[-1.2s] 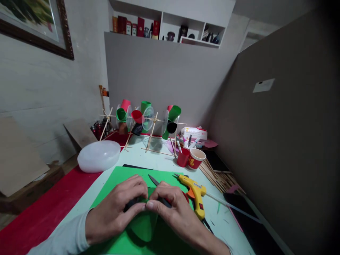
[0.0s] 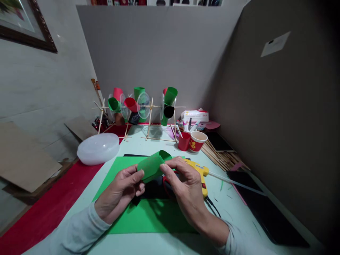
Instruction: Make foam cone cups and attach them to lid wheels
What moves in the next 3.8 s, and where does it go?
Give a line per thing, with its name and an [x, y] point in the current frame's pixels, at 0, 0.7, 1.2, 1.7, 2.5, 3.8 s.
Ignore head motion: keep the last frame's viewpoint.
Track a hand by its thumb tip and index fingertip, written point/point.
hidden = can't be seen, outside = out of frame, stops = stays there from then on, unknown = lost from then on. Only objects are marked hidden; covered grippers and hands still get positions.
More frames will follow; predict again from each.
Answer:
small rolled green foam sheet: [154, 165] [148, 167] [150, 166] [151, 166] [149, 169] [134, 162]
left hand: [149, 172]/[145, 172] [144, 170]/[141, 171] [142, 166]/[141, 165] [142, 166]/[136, 172] [146, 169]/[137, 173] [135, 160]/[134, 162]
right hand: [162, 165]/[161, 173] [158, 172]/[153, 176] [159, 171]/[152, 174] [162, 168]/[157, 171] [157, 171]/[158, 176] [194, 179]/[205, 190]

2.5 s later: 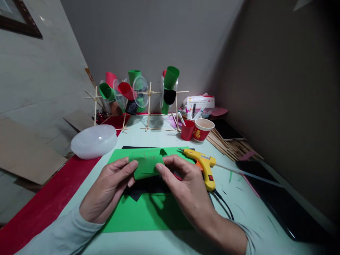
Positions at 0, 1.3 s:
small rolled green foam sheet: [147, 163] [129, 155]
left hand: [144, 163]/[134, 167] [131, 153]/[130, 155]
right hand: [156, 165]/[158, 171] [200, 172]/[212, 182]

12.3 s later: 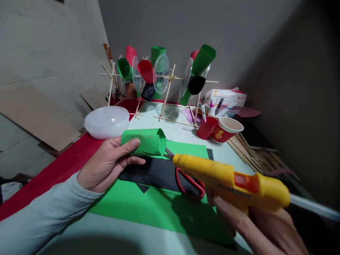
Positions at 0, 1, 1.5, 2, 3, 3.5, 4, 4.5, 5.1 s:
small rolled green foam sheet: [144, 142] [140, 140] [143, 143] [149, 151] [159, 159] [161, 160] [162, 160] [164, 162] [164, 162]
yellow hot glue gun: [233, 184] [231, 171] [230, 176] stops
left hand: [146, 142]/[144, 138] [139, 141]/[135, 138] [142, 143]/[134, 144] [146, 147]/[148, 134] [150, 149]/[135, 159] [151, 153]/[138, 155] [154, 158]/[142, 157] [157, 160]/[144, 155] [158, 162]/[146, 156]
right hand: [215, 207]/[213, 200] [231, 164]/[218, 175] unknown

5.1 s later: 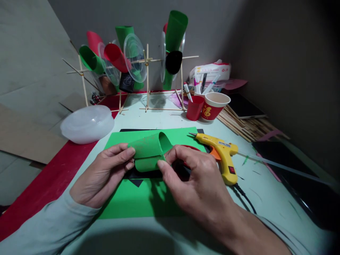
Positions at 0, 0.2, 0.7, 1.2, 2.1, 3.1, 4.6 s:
small rolled green foam sheet: [149, 152] [150, 152] [150, 153] [149, 153] [148, 152] [150, 147] [142, 146]
left hand: [142, 152]/[131, 149] [142, 154]/[130, 151] [143, 153]/[131, 150] [143, 153]/[132, 150] [142, 152]/[131, 151] [141, 150]/[132, 141] [140, 149]/[134, 140]
right hand: [162, 162]/[168, 172] [162, 163]/[168, 173] [162, 162]/[167, 174] [161, 164]/[167, 174] [158, 164]/[163, 172] [164, 156]/[163, 164] [174, 139]/[187, 164]

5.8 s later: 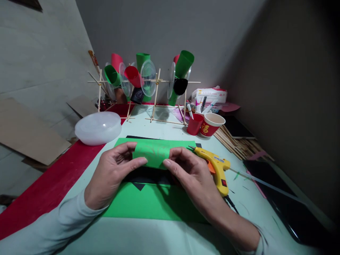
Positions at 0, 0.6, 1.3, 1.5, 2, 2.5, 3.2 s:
small rolled green foam sheet: [151, 154] [153, 149] [142, 146] [145, 148] [148, 170] [145, 164] [150, 167]
left hand: [150, 157]/[144, 147] [139, 153]/[138, 153] [138, 155]/[145, 155] [139, 163]/[152, 161] [149, 170]/[156, 172] [137, 149]/[145, 149] [150, 167]/[154, 167]
right hand: [165, 158]/[167, 160] [163, 160]/[163, 159] [203, 130]/[201, 137] [195, 137]/[197, 152] [186, 142]/[184, 154] [178, 149]/[177, 160] [158, 171]/[156, 172]

